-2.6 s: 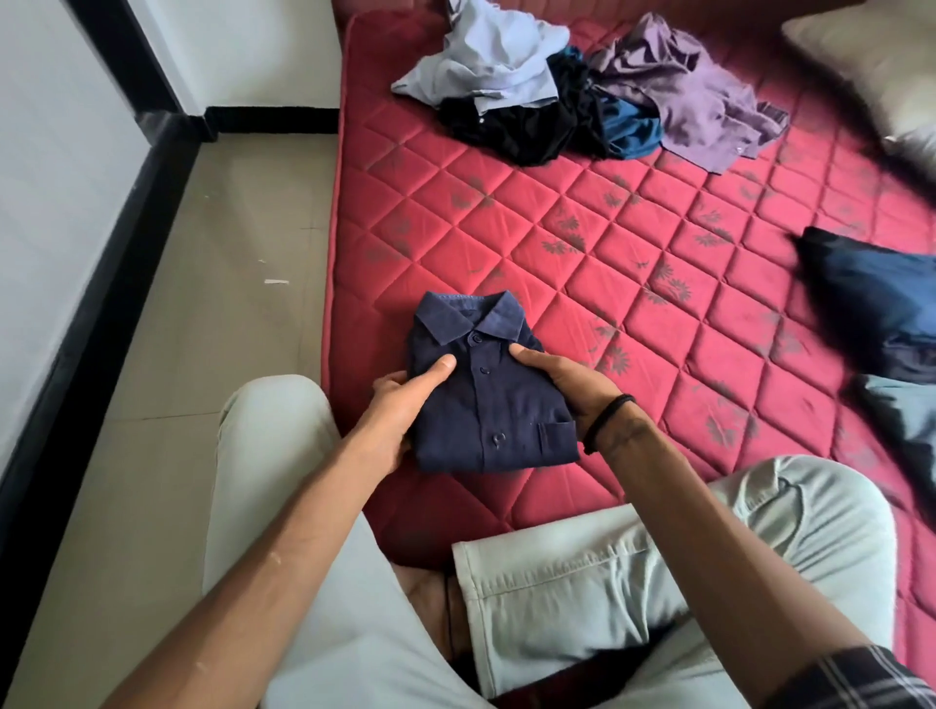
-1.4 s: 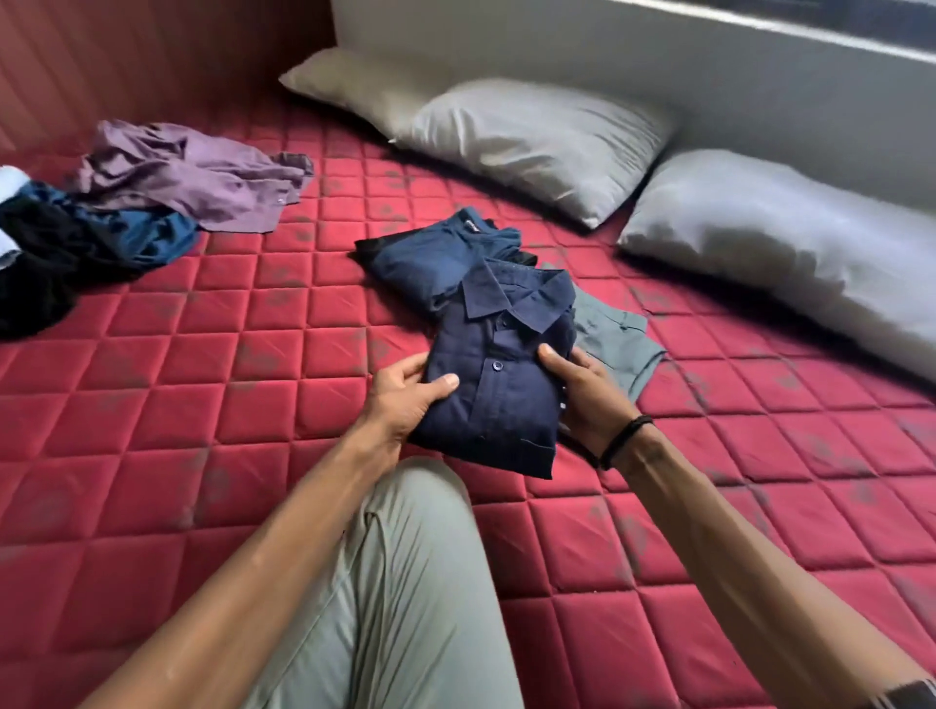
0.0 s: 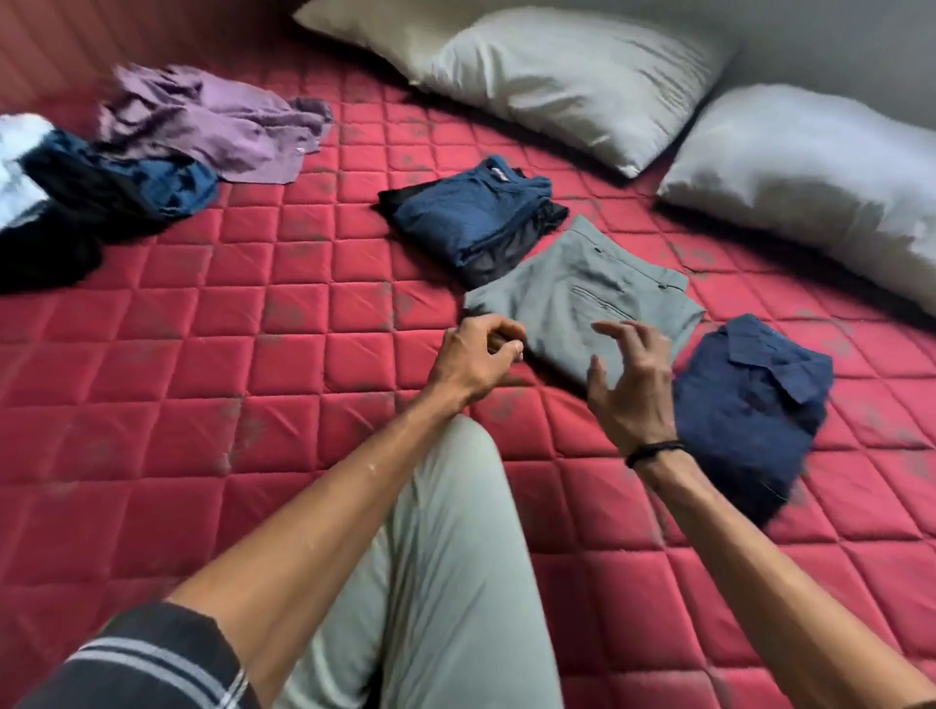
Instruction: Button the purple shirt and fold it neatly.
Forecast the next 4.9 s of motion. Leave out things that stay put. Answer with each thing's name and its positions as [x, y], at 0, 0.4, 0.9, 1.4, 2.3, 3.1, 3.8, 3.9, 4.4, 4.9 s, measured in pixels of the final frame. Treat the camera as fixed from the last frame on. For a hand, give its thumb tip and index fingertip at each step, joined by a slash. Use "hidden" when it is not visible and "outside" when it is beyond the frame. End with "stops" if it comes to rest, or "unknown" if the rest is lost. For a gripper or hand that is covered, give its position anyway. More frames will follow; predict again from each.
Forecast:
purple shirt: [216, 123] [216, 123] [216, 123] [200, 124] [115, 327] [118, 511] [65, 515] [77, 508] [95, 519] outside
left hand: [519, 350]/[525, 341] [245, 360]/[244, 348] [62, 307]/[33, 300] [60, 306]/[32, 298] [150, 452]/[146, 452] [27, 571]/[44, 576] [97, 608]/[127, 550] [42, 593]/[70, 554] outside outside
right hand: [599, 363]/[597, 331] [258, 404]/[247, 365] [99, 271]/[102, 263] [223, 195]/[219, 194] [17, 700]/[93, 652] [114, 695]/[144, 652] [279, 392]/[286, 408] [300, 399]/[315, 407] [177, 427]/[155, 403] [31, 400]/[24, 358]

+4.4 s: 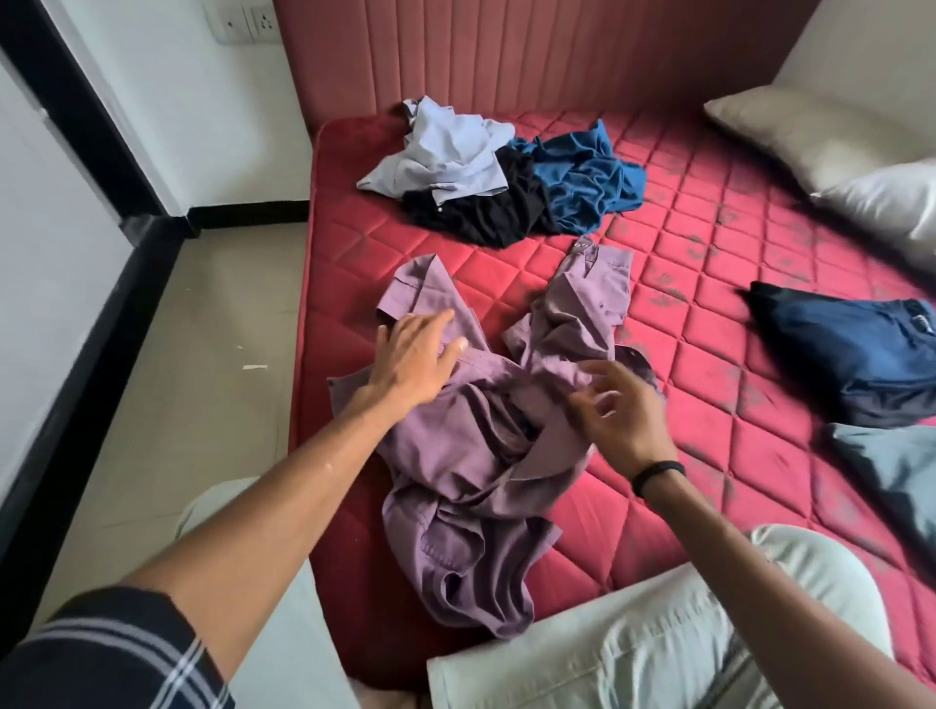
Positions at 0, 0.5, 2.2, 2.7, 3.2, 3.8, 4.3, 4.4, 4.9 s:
purple shirt: [490, 431] [483, 415] hidden [502, 389] [500, 509] [485, 555] [501, 555] [498, 593] [496, 626]
left hand: [462, 341]/[448, 311] [508, 253]/[508, 242] unknown
right hand: [582, 403]/[577, 376] [542, 334]/[559, 304] unknown

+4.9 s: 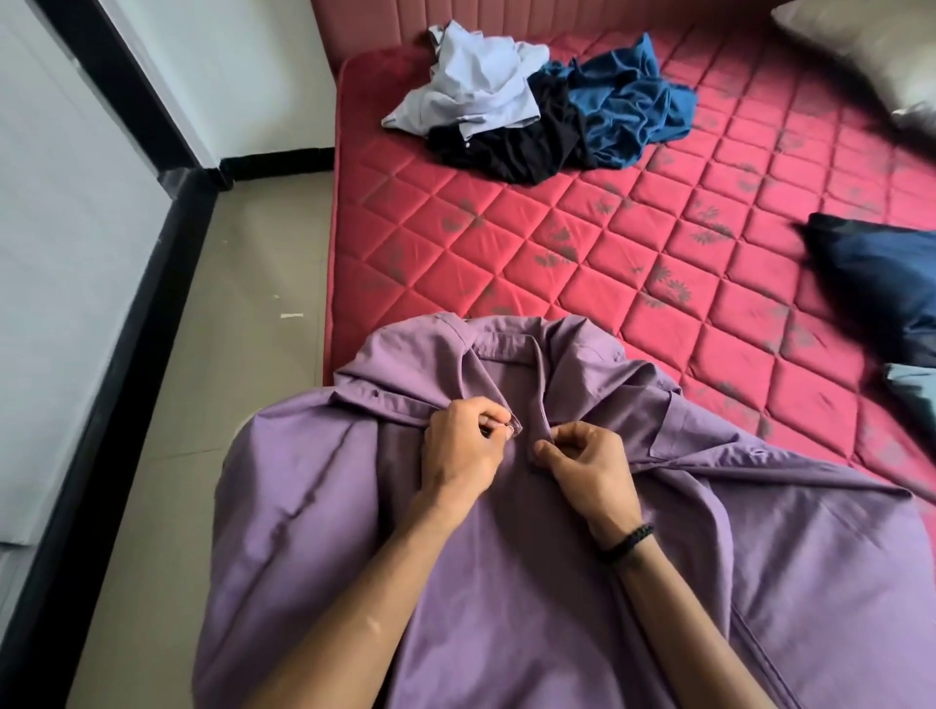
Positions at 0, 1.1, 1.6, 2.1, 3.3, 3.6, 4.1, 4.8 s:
purple shirt: [519, 548] [523, 567] [523, 568] [523, 572] [520, 569] [521, 567] [521, 513] [555, 317]
left hand: [509, 428]/[510, 421] [519, 428]/[523, 421] [517, 426]/[519, 414] [523, 434]/[523, 425] [521, 412]/[522, 414] [510, 396]/[504, 393] [420, 340]/[442, 327] outside
right hand: [538, 450]/[543, 454] [530, 438]/[535, 436] [528, 438]/[532, 435] [530, 435]/[530, 436] [525, 428]/[526, 438] [539, 420]/[539, 429] [587, 361]/[580, 350] [771, 22]/outside

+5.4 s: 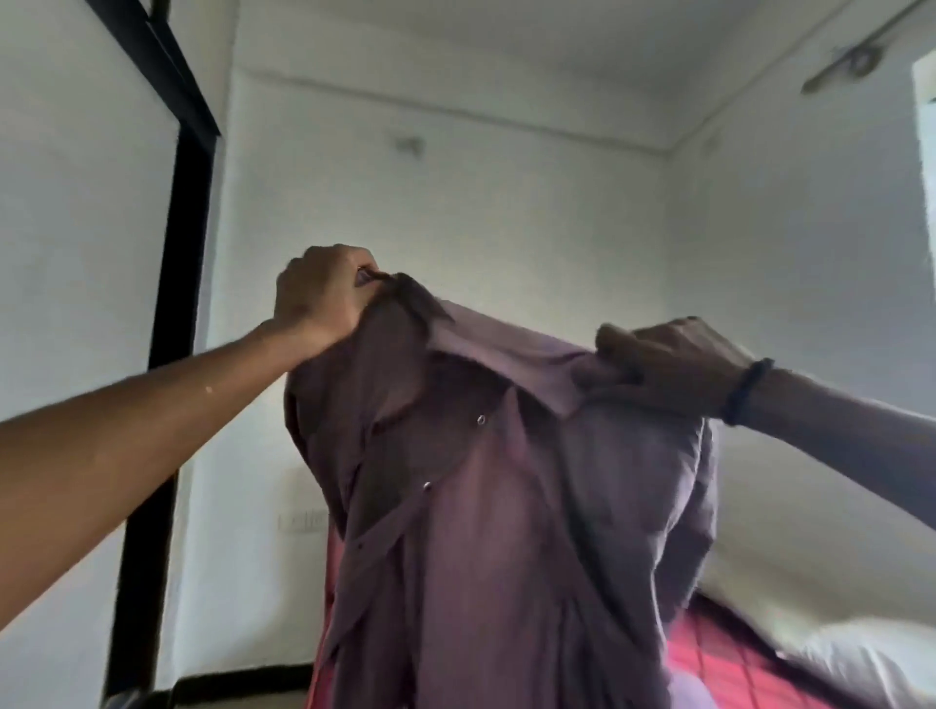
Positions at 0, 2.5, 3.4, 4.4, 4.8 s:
purple shirt: [505, 512] outside outside outside outside
left hand: [395, 273]/[380, 271] [452, 571]/[355, 496] outside outside outside
right hand: [603, 351]/[626, 336] [643, 496]/[645, 463] outside outside outside

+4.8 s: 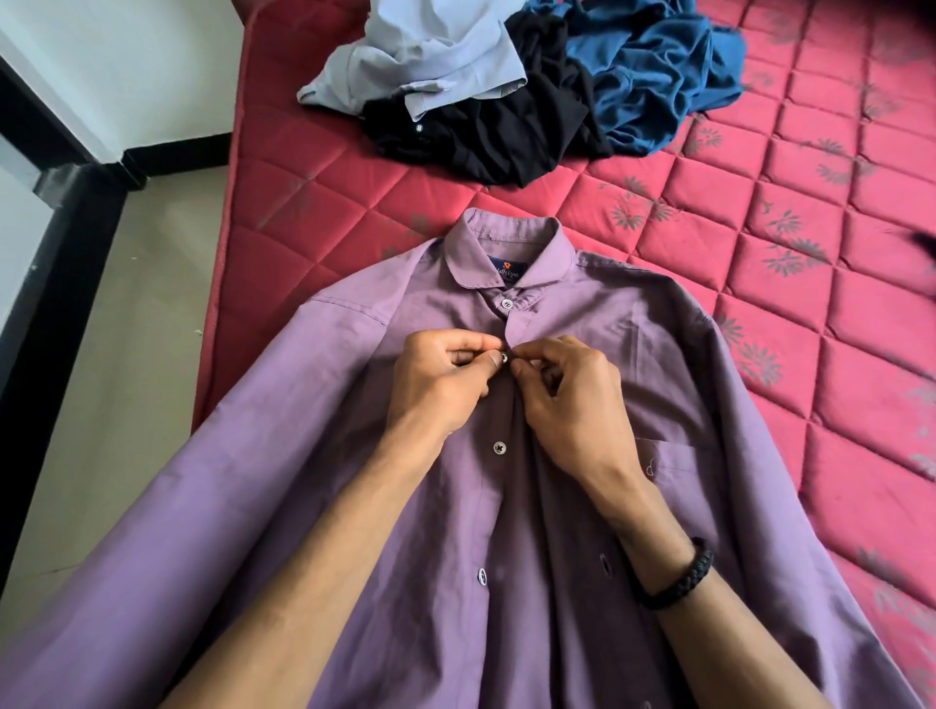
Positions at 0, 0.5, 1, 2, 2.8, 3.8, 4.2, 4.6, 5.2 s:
purple shirt: [505, 497] [507, 497] [503, 498] [510, 566] [512, 584] stops
left hand: [496, 353]/[501, 344] [510, 331]/[504, 349] [492, 350]/[489, 338] [493, 455]/[500, 421] [496, 449]/[504, 438] [501, 448]/[500, 445] [500, 451]/[498, 449] stops
right hand: [519, 362]/[509, 353] [508, 366]/[509, 364] [513, 357]/[512, 363] [524, 470]/[542, 457] [525, 476]/[515, 455] [524, 452]/[521, 458] [521, 456]/[519, 452] [521, 450]/[510, 459] [504, 474]/[513, 460]

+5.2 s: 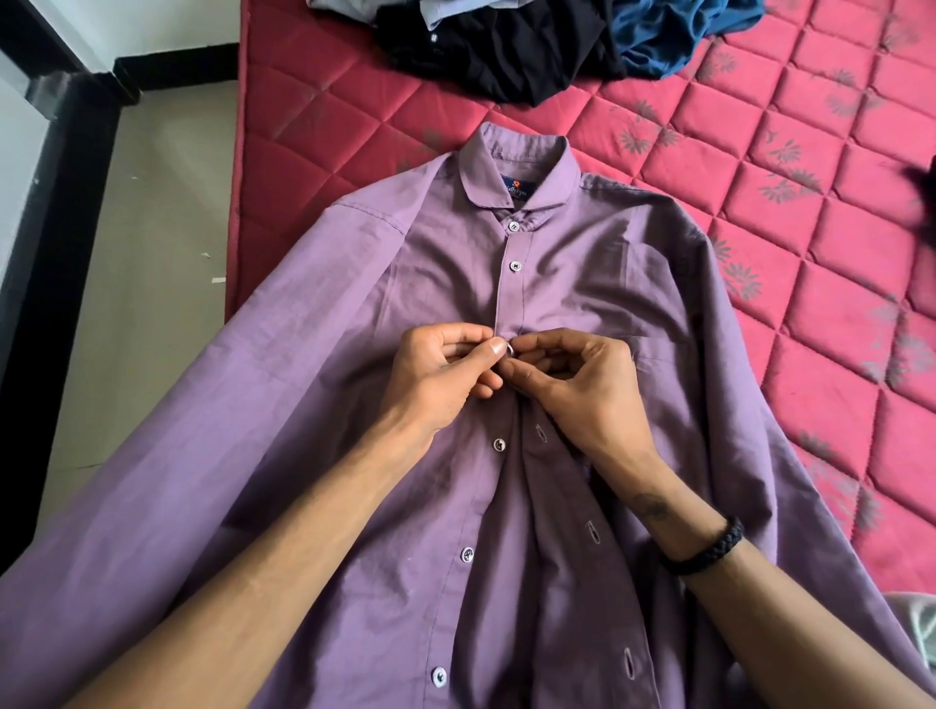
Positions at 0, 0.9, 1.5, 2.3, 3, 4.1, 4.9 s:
purple shirt: [512, 446] [512, 446] [510, 451] [513, 508] [483, 537] [491, 539] [491, 541]
left hand: [500, 343]/[499, 342] [496, 345]/[494, 318] [486, 341]/[481, 328] [496, 459]/[491, 453] [478, 465]/[483, 449] [489, 476]/[485, 465] [481, 441]/[489, 460]
right hand: [508, 361]/[516, 350] [514, 349]/[518, 357] [531, 328]/[523, 346] [578, 442]/[564, 439] [512, 484]/[504, 468] [515, 492]/[501, 467] [497, 492]/[498, 472]

